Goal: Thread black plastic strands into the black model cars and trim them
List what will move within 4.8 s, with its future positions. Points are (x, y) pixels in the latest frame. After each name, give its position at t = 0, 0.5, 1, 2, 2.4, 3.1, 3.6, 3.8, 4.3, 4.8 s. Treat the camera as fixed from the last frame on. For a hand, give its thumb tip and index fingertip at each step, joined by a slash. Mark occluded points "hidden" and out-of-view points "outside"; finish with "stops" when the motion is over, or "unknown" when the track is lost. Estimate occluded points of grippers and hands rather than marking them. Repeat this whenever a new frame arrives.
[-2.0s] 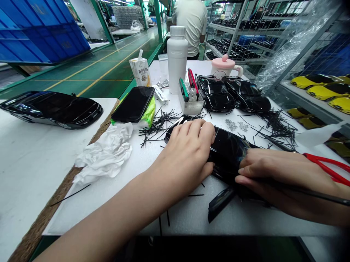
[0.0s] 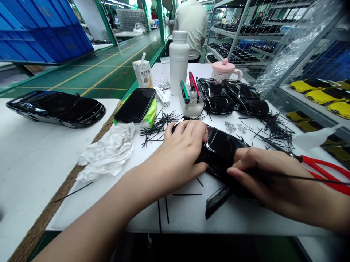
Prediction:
black model car: (223, 154) (232, 163) (230, 162) (231, 164) (231, 162) (223, 162) (223, 162) (228, 166) (230, 165) (231, 166)
long thin black hand tool: (301, 178) (287, 168) (280, 162) stops
thin metal pick: hidden hidden hidden (257, 69) (249, 155) (226, 163) (228, 167) (237, 158) hidden hidden
left hand: (198, 160)/(204, 148) (200, 161)/(205, 145) (199, 162)/(206, 143) (203, 168)/(213, 133) (200, 168)/(213, 131) (208, 198)/(212, 130) (212, 196)/(216, 132) (215, 231)/(218, 136) (217, 244)/(213, 134) (214, 233)/(213, 135)

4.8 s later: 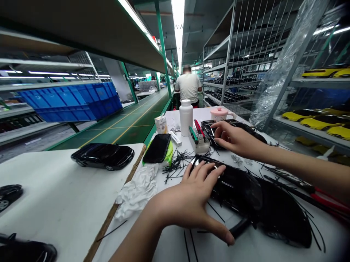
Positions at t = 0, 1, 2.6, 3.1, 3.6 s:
black model car: (245, 195) (238, 185) (233, 198) (203, 199) (204, 202)
left hand: (245, 261)/(225, 168) (214, 225)/(210, 164) unknown
right hand: (213, 140)/(210, 131) (266, 234)/(261, 170) (251, 235)/(260, 189) (233, 224)/(217, 203) (236, 214)/(231, 221)

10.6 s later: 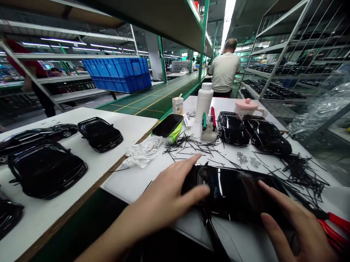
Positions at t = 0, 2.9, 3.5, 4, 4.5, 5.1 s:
black model car: (232, 193) hidden hidden hidden (201, 194) (229, 178)
long thin black hand tool: hidden (230, 239) hidden hidden (246, 231) hidden
right hand: (266, 215)/(265, 188) (236, 219)/(238, 227) unknown

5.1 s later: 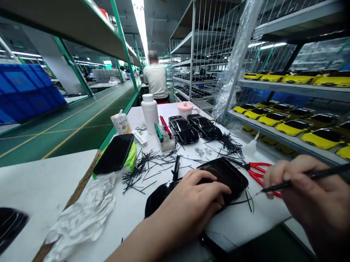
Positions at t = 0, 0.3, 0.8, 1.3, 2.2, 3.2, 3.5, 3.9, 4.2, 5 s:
black model car: (203, 183) (204, 181) (194, 175) (189, 178) (203, 174) (162, 195) stops
long thin black hand tool: (306, 178) (252, 184) (237, 163) (238, 173) stops
left hand: (220, 201)/(231, 195) (215, 198)/(228, 192) (202, 183)/(213, 175) (207, 192)/(211, 180) (214, 163)/(209, 157) (214, 168)/(216, 162) (214, 170)/(216, 164) (213, 169)/(215, 162) (213, 169)/(215, 163) (217, 171)/(215, 164)
right hand: (292, 171)/(289, 184) (253, 195)/(256, 214) (232, 167)/(232, 172) (206, 150)/(206, 148) (207, 149)/(210, 155) (214, 163)/(216, 168) (215, 163)/(216, 169) (213, 162)/(215, 168) (214, 163)/(215, 170) (216, 167)/(217, 173)

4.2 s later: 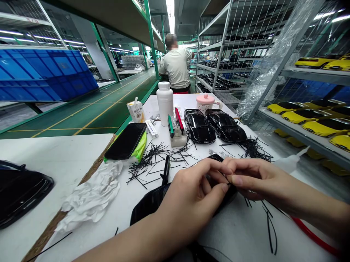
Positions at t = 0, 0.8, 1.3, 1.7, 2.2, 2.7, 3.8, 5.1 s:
black model car: (159, 203) (159, 203) (159, 203) (159, 203) (208, 190) (196, 212) (198, 203) (188, 216)
tiny model car part: (229, 183) (230, 186) (233, 188) (239, 188) hidden hidden hidden hidden
black plastic strand: hidden hidden hidden hidden (227, 244) (216, 231) (233, 223) (221, 231)
left hand: (228, 186)/(232, 179) (233, 191)/(232, 180) (242, 198)/(227, 181) (243, 203)/(232, 186) (206, 213)/(216, 206) (211, 194)/(219, 200) (206, 213)/(225, 217) (209, 206)/(218, 201)
right hand: (230, 179)/(229, 185) (232, 185)/(233, 192) (235, 185)/(238, 196) (239, 182)/(242, 193) (274, 178)/(279, 191) (218, 235)/(220, 232) (244, 234)/(243, 241) (229, 236)/(227, 246)

